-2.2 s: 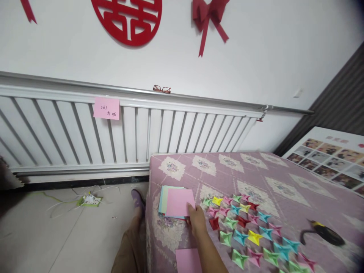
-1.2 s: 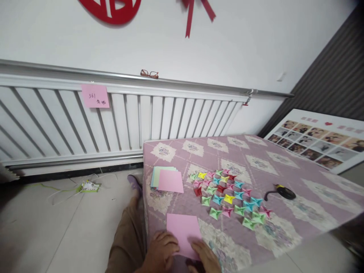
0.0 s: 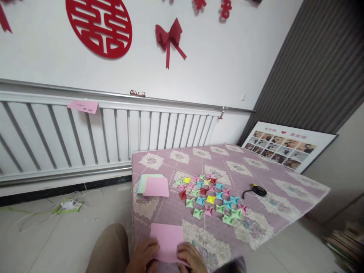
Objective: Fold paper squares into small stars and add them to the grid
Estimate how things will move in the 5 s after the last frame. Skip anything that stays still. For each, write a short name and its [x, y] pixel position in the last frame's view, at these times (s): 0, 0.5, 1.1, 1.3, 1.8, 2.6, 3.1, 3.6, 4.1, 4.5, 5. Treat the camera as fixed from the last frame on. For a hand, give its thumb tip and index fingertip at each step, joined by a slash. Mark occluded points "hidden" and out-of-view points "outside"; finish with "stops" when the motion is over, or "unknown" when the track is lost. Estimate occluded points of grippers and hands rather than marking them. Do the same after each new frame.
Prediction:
left hand: [150, 258]/[158, 248] [151, 253]/[155, 255] [149, 242]/[147, 250] [150, 239]/[146, 248] [150, 236]/[148, 246] [149, 235]/[147, 246] [150, 235]/[147, 245] [150, 235]/[147, 243] [154, 242]/[161, 238] [161, 253]/[167, 252] [152, 257]/[159, 252]
right hand: [180, 261]/[176, 260] [179, 260]/[177, 258] [178, 240]/[180, 234] [178, 237]/[182, 229] [178, 237]/[181, 230] [179, 236]/[181, 229] [178, 236]/[180, 230] [179, 236]/[180, 229] [180, 238]/[181, 229] [181, 239]/[181, 231] [166, 269]/[161, 249]

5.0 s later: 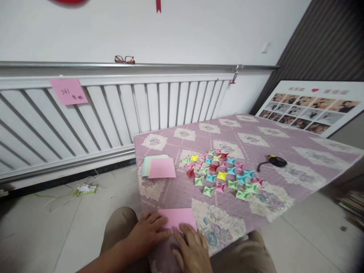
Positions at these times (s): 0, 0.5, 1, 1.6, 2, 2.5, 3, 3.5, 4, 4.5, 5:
pink paper square: [177, 220] [176, 220] [176, 220] [176, 220] [176, 220] [174, 219] [176, 237] [174, 236] [175, 231] stops
left hand: [164, 238]/[171, 233] [147, 236]/[161, 233] [148, 238]/[160, 234] [162, 231]/[163, 229] [160, 231]/[164, 228] [161, 229]/[160, 233] [160, 254]/[167, 241] [162, 248]/[169, 247] [163, 238]/[163, 244] [164, 233]/[162, 242] [165, 231]/[161, 241]
right hand: [179, 246]/[173, 229] [195, 246]/[193, 231] [171, 234]/[167, 226] [173, 233]/[169, 225] [174, 233]/[170, 226] [176, 232]/[171, 232] [189, 248]/[180, 245] [188, 253]/[180, 247] [184, 240]/[182, 242] [183, 233]/[185, 241] [183, 232]/[186, 242]

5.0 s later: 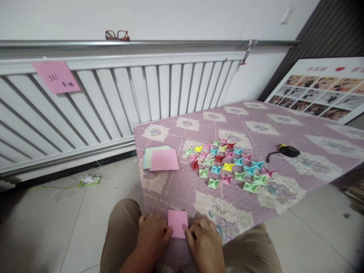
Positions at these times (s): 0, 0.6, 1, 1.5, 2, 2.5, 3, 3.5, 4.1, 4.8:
left hand: [168, 225]/[165, 234] [167, 224]/[166, 233] [167, 224]/[166, 232] [177, 234]/[183, 229] [174, 233]/[182, 229] [172, 230]/[181, 227] [171, 232]/[181, 230] [176, 236]/[181, 234] [161, 244]/[164, 240] [184, 267]/[183, 237]
right hand: [187, 225]/[190, 236] [186, 224]/[190, 235] [187, 224]/[191, 236] [187, 226]/[191, 236] [188, 243]/[180, 235] [177, 251]/[175, 236] [188, 248]/[183, 238] [187, 252]/[183, 235] [185, 255]/[179, 236] [182, 250]/[179, 228]

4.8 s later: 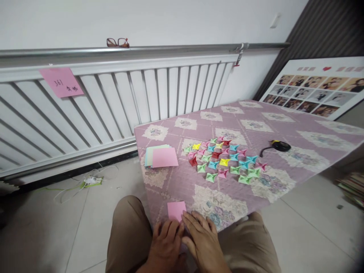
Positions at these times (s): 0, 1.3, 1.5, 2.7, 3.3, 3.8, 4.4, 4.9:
pink paper square: [177, 212] [178, 213] [177, 213] [189, 221] [187, 219] [187, 217] stops
left hand: [186, 252]/[184, 225] [183, 246]/[190, 226] [181, 246]/[190, 226] [174, 228]/[182, 230] [169, 228]/[173, 228] [170, 220]/[168, 222] [170, 217]/[167, 220] [171, 216]/[167, 220]
right hand: [184, 237]/[180, 217] [191, 214]/[190, 207] [187, 214]/[185, 207] [192, 236]/[187, 227] [190, 234]/[186, 233] [189, 227]/[192, 235] [189, 223]/[191, 231] [187, 223]/[191, 231]

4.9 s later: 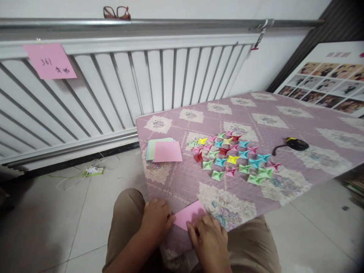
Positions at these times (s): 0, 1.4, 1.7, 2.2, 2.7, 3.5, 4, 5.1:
pink paper square: [189, 215] [193, 217] [195, 216] [194, 218] [192, 218] [195, 219] [194, 218] [190, 234]
left hand: [173, 215]/[169, 218] [181, 230]/[186, 225] [180, 230]/[185, 225] [168, 232]/[179, 226] [157, 226]/[169, 221] [179, 232]/[183, 220] [183, 234]/[186, 221] [181, 231]/[183, 236]
right hand: [190, 222]/[194, 231] [193, 226]/[196, 231] [193, 234]/[189, 230] [180, 244]/[180, 229] [187, 248]/[188, 233] [198, 250]/[193, 238] [207, 219]/[205, 204] [199, 240]/[195, 244]

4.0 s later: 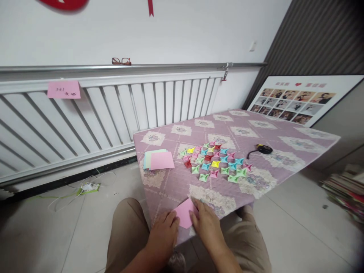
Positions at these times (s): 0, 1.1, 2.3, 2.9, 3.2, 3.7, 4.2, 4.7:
pink paper square: [185, 212] [180, 219] [182, 210] [180, 212] [181, 211] [182, 208] stops
left hand: [177, 229]/[179, 218] [173, 219]/[176, 223] [174, 217]/[177, 218] [170, 221]/[175, 221] [167, 217]/[173, 215] [171, 207]/[170, 210] stops
right hand: [195, 211]/[193, 199] [186, 221]/[184, 225] [187, 211]/[191, 202] [188, 219]/[181, 215] [185, 223]/[181, 220] [186, 217]/[184, 222] stops

